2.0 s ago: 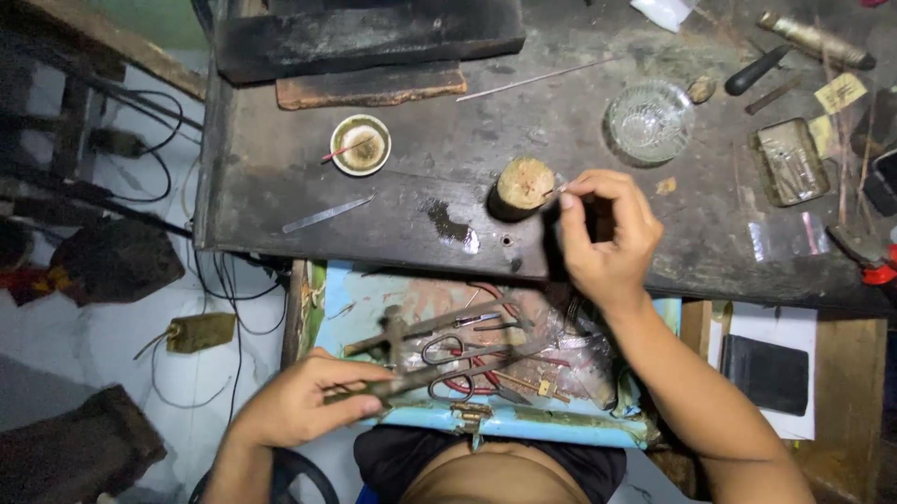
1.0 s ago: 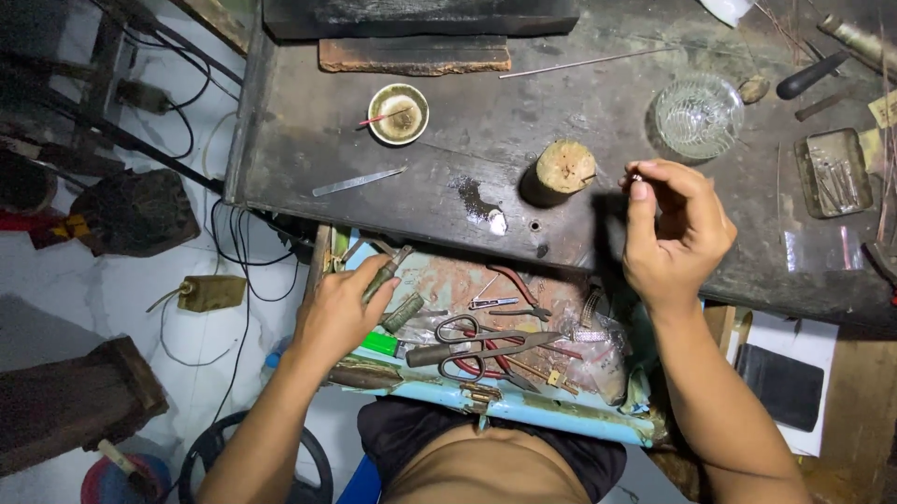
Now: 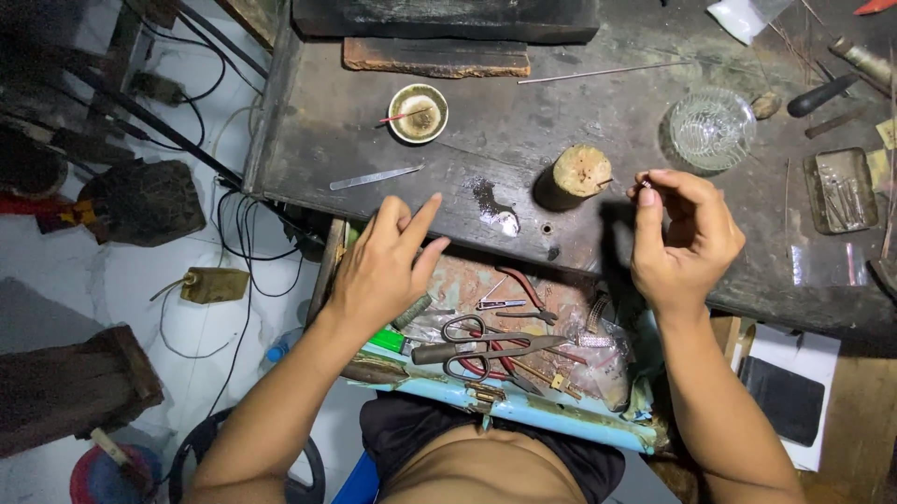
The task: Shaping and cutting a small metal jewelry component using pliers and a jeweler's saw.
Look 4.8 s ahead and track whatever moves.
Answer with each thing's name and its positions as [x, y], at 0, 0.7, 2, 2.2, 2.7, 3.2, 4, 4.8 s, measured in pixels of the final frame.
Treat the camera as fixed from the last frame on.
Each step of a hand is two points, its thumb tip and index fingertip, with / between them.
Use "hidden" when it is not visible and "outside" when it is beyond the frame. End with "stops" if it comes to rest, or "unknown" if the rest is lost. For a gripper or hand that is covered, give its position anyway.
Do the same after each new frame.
steel tweezers: [376, 176] [376, 176] [378, 200] [389, 215] [414, 231] [471, 266] [504, 248] [522, 225]
left hand: [444, 244]/[436, 198] [459, 284]/[466, 247] [367, 211]/[368, 204] [377, 228]/[378, 224] [408, 240]/[407, 232] [452, 275]/[459, 271] [480, 243]/[490, 245] [505, 224]/[509, 227]
right hand: [652, 187]/[656, 178] [650, 184]/[653, 177] [647, 185]/[650, 178] [649, 185]/[651, 178] [651, 185]/[655, 179] [659, 181]/[661, 177] [672, 181]/[671, 176] [670, 180]/[668, 175]

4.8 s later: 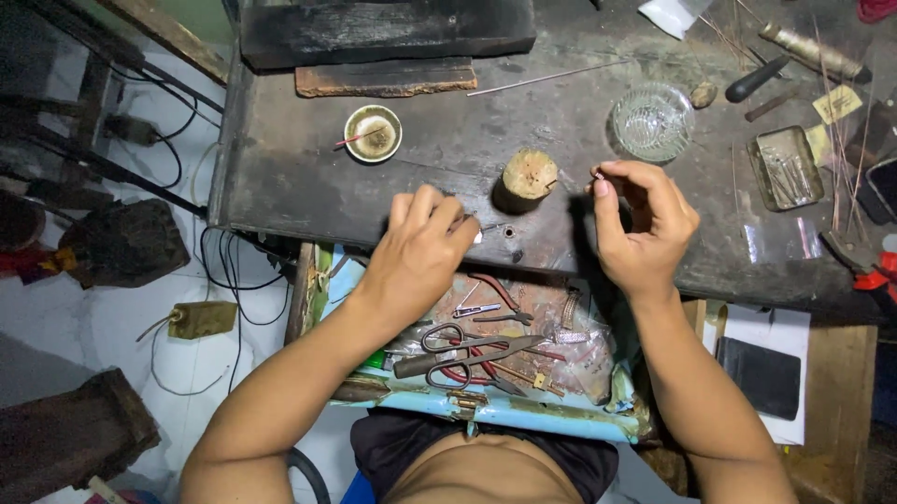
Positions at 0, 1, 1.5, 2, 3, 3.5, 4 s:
jeweler's saw: [336, 266] [336, 266] [336, 266] [336, 266] [336, 266] [365, 273] [381, 276]
small metal jewelry piece: [598, 175] [581, 195] [579, 203] [574, 200] [571, 213] [579, 210] [580, 204]
steel tweezers: [481, 230] hidden hidden hidden [509, 301] [475, 323] [475, 323]
left hand: [463, 231]/[469, 233] [507, 322]/[509, 317] [507, 324]/[513, 319] [506, 312]/[513, 311] [505, 302]/[510, 301] [437, 270]/[433, 253] [376, 301]/[373, 285]
right hand: [610, 174]/[607, 170] [585, 199]/[593, 191] [583, 201]/[588, 201] [583, 205]/[587, 195] [576, 221]/[585, 201] [583, 217]/[590, 203] [580, 207]/[590, 200]

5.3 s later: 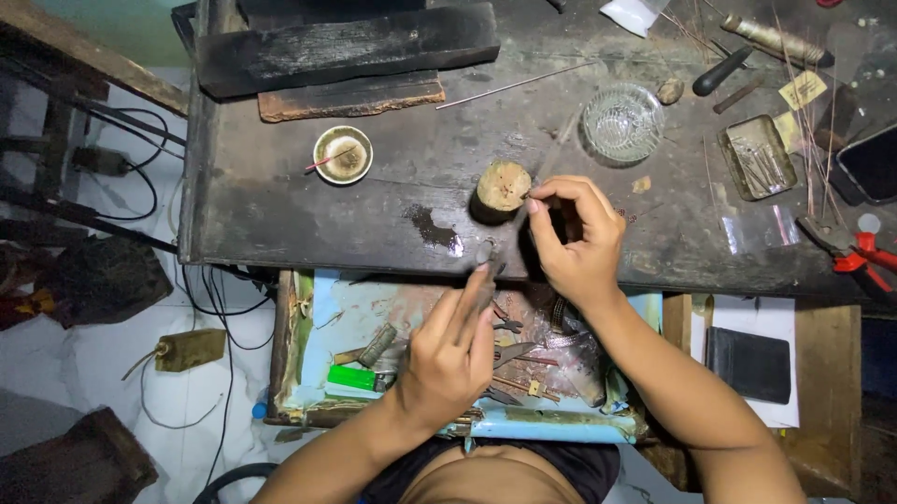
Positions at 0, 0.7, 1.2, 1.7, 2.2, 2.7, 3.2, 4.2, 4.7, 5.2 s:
jeweler's saw: [516, 231] [554, 216] [552, 215] [551, 216] [547, 222] [539, 245] [559, 206] [551, 214] [541, 242] [545, 228]
left hand: [489, 314]/[485, 271] [491, 288]/[496, 250] [492, 286]/[504, 250] [488, 288]/[499, 255] [489, 301]/[495, 262] [484, 325]/[493, 284] [492, 283]/[507, 245] [494, 289]/[500, 252] [480, 316]/[488, 279] [491, 303]/[495, 265]

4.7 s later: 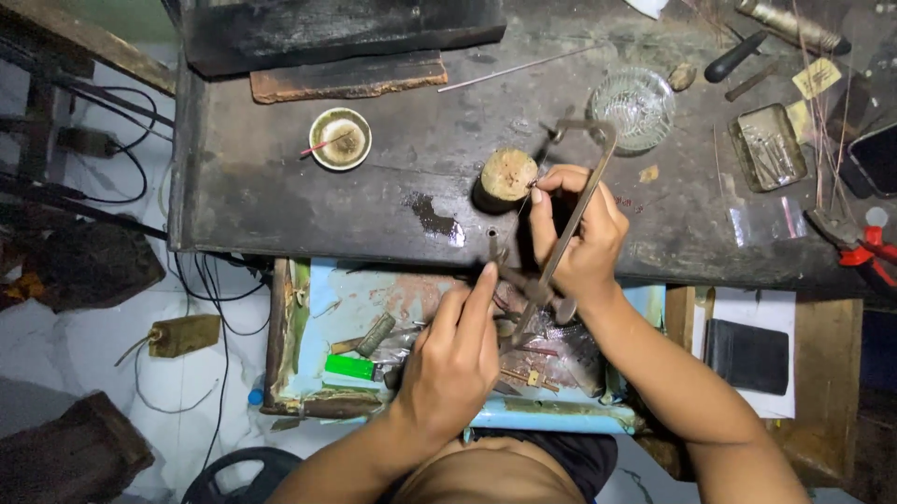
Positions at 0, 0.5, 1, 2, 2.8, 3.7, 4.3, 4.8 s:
jeweler's saw: [547, 234] [551, 221] [549, 225] [535, 214] [483, 214] [480, 216] [469, 256] [417, 315]
small metal jewelry piece: [533, 185] [533, 187] [534, 186] [532, 186] [533, 186] [532, 187] [542, 189] [564, 221]
left hand: [483, 309]/[491, 272] [494, 296]/[499, 257] [493, 305]/[495, 266] [492, 298]/[499, 256] [480, 301]/[487, 271] [476, 305]/[486, 278] [459, 350]/[472, 327] [385, 370]/[379, 363]
right hand: [541, 189]/[545, 183] [541, 189]/[544, 186] [539, 192]/[544, 187] [540, 187]/[545, 191] [541, 186]/[544, 189] [539, 187]/[541, 190] [549, 192]/[554, 192] [571, 226]/[594, 216]

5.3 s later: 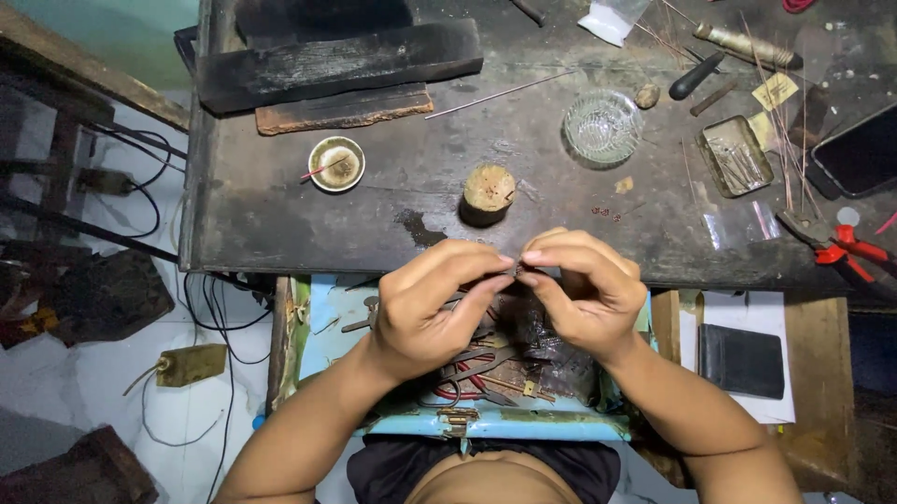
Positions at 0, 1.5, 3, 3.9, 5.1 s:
small metal jewelry piece: [517, 266] [514, 258] [570, 190] [561, 206] [530, 202]
red-handled needle file: hidden hidden hidden [566, 371] [390, 154]
left hand: [511, 276]/[513, 266] [487, 277]/[483, 274] [436, 385]/[407, 391] [554, 363]/[561, 362] [459, 179]/[447, 164]
right hand: [523, 272]/[529, 260] [516, 256]/[519, 247] [573, 191]/[584, 190] [560, 209]/[579, 206] [529, 205]/[543, 201]

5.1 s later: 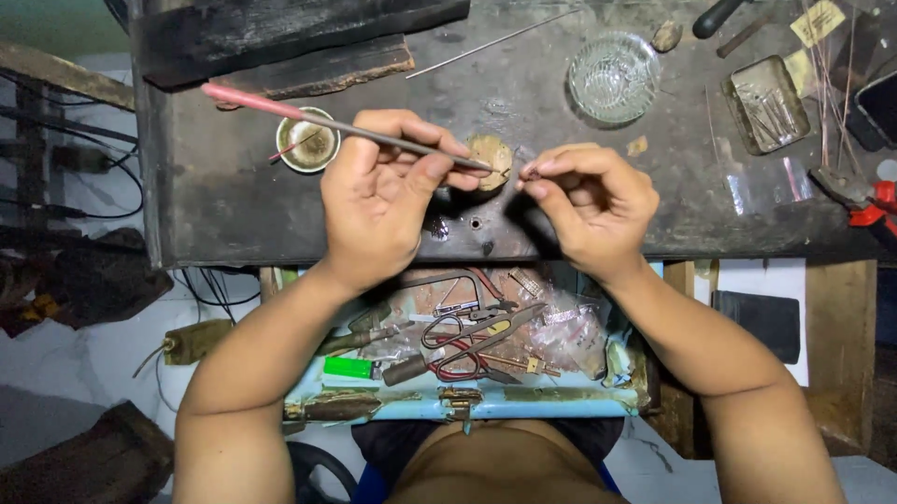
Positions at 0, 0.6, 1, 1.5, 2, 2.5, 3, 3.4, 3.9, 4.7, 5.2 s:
small metal jewelry piece: [530, 175] [514, 203] [503, 208] [502, 207] [500, 215] [503, 219] [504, 217] [504, 216] [510, 208] [515, 216] [518, 219]
red-handled needle file: [357, 132] [369, 143] [379, 126] [382, 114] [396, 113] [397, 130] [394, 144] [390, 147] [388, 139] [394, 145] [394, 159]
left hand: [443, 157]/[429, 139] [455, 180]/[446, 165] [460, 179]/[452, 161] [457, 174]/[452, 159] [468, 178]/[462, 167] [467, 187]/[464, 191] [467, 190]/[470, 189] [467, 190]/[470, 190] [468, 184]/[468, 174] [471, 188]/[471, 180] [472, 196]/[475, 188]
right hand: [529, 178]/[545, 173] [517, 203]/[528, 200] [513, 203]/[520, 206] [509, 201]/[515, 204] [507, 198]/[510, 212] [506, 206]/[514, 218] [512, 205]/[517, 218] [510, 210]/[517, 214] [520, 208]/[526, 204] [522, 208]/[527, 210] [528, 213]/[532, 215]

